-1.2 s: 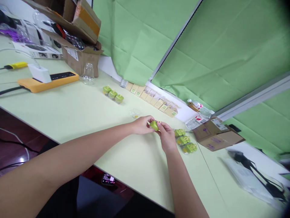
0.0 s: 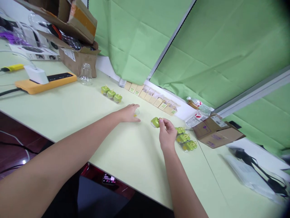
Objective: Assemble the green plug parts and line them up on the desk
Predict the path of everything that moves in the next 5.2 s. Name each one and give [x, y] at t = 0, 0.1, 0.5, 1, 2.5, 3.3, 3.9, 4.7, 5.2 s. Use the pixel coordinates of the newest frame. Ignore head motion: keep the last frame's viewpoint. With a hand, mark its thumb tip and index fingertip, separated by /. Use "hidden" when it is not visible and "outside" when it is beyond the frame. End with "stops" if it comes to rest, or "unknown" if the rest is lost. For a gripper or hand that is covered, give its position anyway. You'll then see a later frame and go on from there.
green plug cap: [155, 122] [155, 122] [148, 125] [146, 125] [122, 100] stops
clear plastic cup: [136, 113] [140, 117] [147, 128] hidden [122, 103] stops
green plug cap: [180, 139] [180, 139] [180, 139] [180, 139] hidden [147, 126] [153, 123] [151, 125] [151, 127]
left hand: [141, 120]/[141, 107] [140, 125]/[143, 111] [148, 136]/[153, 123] [150, 131]/[151, 126] [146, 122]/[148, 118] [150, 136]/[152, 125] [149, 125]/[158, 117] [150, 128]/[159, 126] [150, 130]/[160, 126]
right hand: [161, 120]/[160, 119] [160, 120]/[159, 119] [153, 123]/[150, 122] [149, 124]/[149, 122] unknown

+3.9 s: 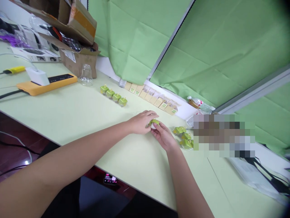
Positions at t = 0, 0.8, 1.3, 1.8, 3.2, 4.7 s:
white plug insert: hidden [154, 128] [154, 130] [160, 127] [155, 130] [155, 130]
left hand: [150, 125]/[159, 117] [151, 128]/[160, 126] [151, 130]/[161, 126] [150, 127]/[156, 121] [155, 120]/[154, 119] [155, 120]/[153, 120]
right hand: [154, 124]/[154, 121] [153, 125]/[152, 125] [153, 126]/[153, 127] [161, 124]/[157, 122] [155, 122]/[157, 120] [157, 120]/[156, 120]

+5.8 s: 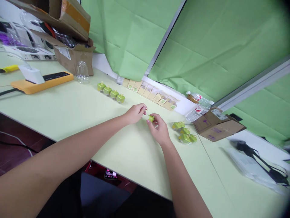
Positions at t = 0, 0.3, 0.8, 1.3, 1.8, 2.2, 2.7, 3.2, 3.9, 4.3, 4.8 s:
green plug cap: [151, 119] [152, 119] [146, 124] [146, 124] [148, 126] [147, 127] [148, 117] [148, 121] hidden hidden [153, 120]
left hand: [146, 108]/[147, 112] [148, 109]/[147, 111] [150, 113]/[150, 114] [154, 115]/[153, 115] [152, 129]/[156, 125] [148, 133]/[152, 127] [150, 123]/[152, 116] [150, 123]/[154, 123] [148, 122]/[151, 123] [149, 122]/[151, 122] [155, 123]/[159, 120]
right hand: [149, 121]/[150, 114] [150, 121]/[150, 117] [150, 120]/[150, 117] [152, 117]/[153, 118] [163, 117]/[164, 118] [158, 117]/[157, 118] [156, 117]/[155, 116] [152, 120]/[150, 120] [150, 120]/[148, 124] [149, 120]/[148, 120] [152, 118]/[154, 117]

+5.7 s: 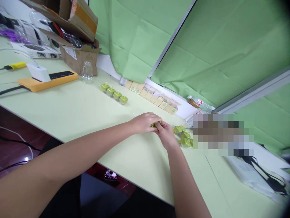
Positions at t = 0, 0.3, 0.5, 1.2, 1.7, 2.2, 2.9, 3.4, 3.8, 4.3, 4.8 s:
green plug cap: [157, 124] [156, 124] [156, 121] [158, 122] [156, 121] [154, 120] [150, 115] [151, 118] [153, 119] stops
white plug insert: [155, 128] [155, 128] [155, 128] [155, 128] [155, 128] [155, 128] [156, 123] [158, 122] [157, 120] stops
left hand: [158, 129]/[161, 125] [157, 130]/[160, 125] [157, 127]/[163, 117] [154, 121]/[154, 120] [152, 123]/[159, 115] [152, 124]/[158, 118] [147, 119]/[155, 114] [148, 120]/[155, 117] [149, 121]/[157, 117] [151, 122]/[159, 118] [150, 122]/[156, 119]
right hand: [155, 121]/[153, 123] [154, 122]/[152, 124] [156, 121]/[154, 121] [157, 121]/[157, 120] [155, 121]/[156, 120] [160, 119]/[157, 120] [158, 124]/[158, 119] [159, 122]/[160, 119] [157, 120]/[158, 117] stops

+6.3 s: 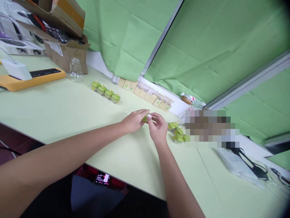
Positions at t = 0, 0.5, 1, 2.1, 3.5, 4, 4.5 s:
left hand: [144, 119]/[151, 112] [149, 116]/[151, 106] [153, 114]/[154, 116] [150, 112]/[154, 113] [148, 108]/[151, 110] [151, 113]/[152, 114] [152, 117]/[152, 118]

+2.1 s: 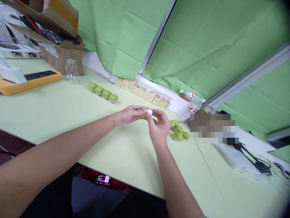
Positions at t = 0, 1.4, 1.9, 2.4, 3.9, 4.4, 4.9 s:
green plug cap: [145, 113] [143, 112] [144, 117] [145, 119] [139, 108] stops
white plug insert: [149, 113] [147, 112] [148, 116] [149, 119] [142, 110] [143, 113] [141, 112]
left hand: [147, 110]/[151, 112] [145, 107]/[148, 108] [149, 112]/[150, 113] [150, 115]/[150, 117] [141, 104]/[140, 111] [141, 106]/[140, 112] [138, 104]/[138, 109]

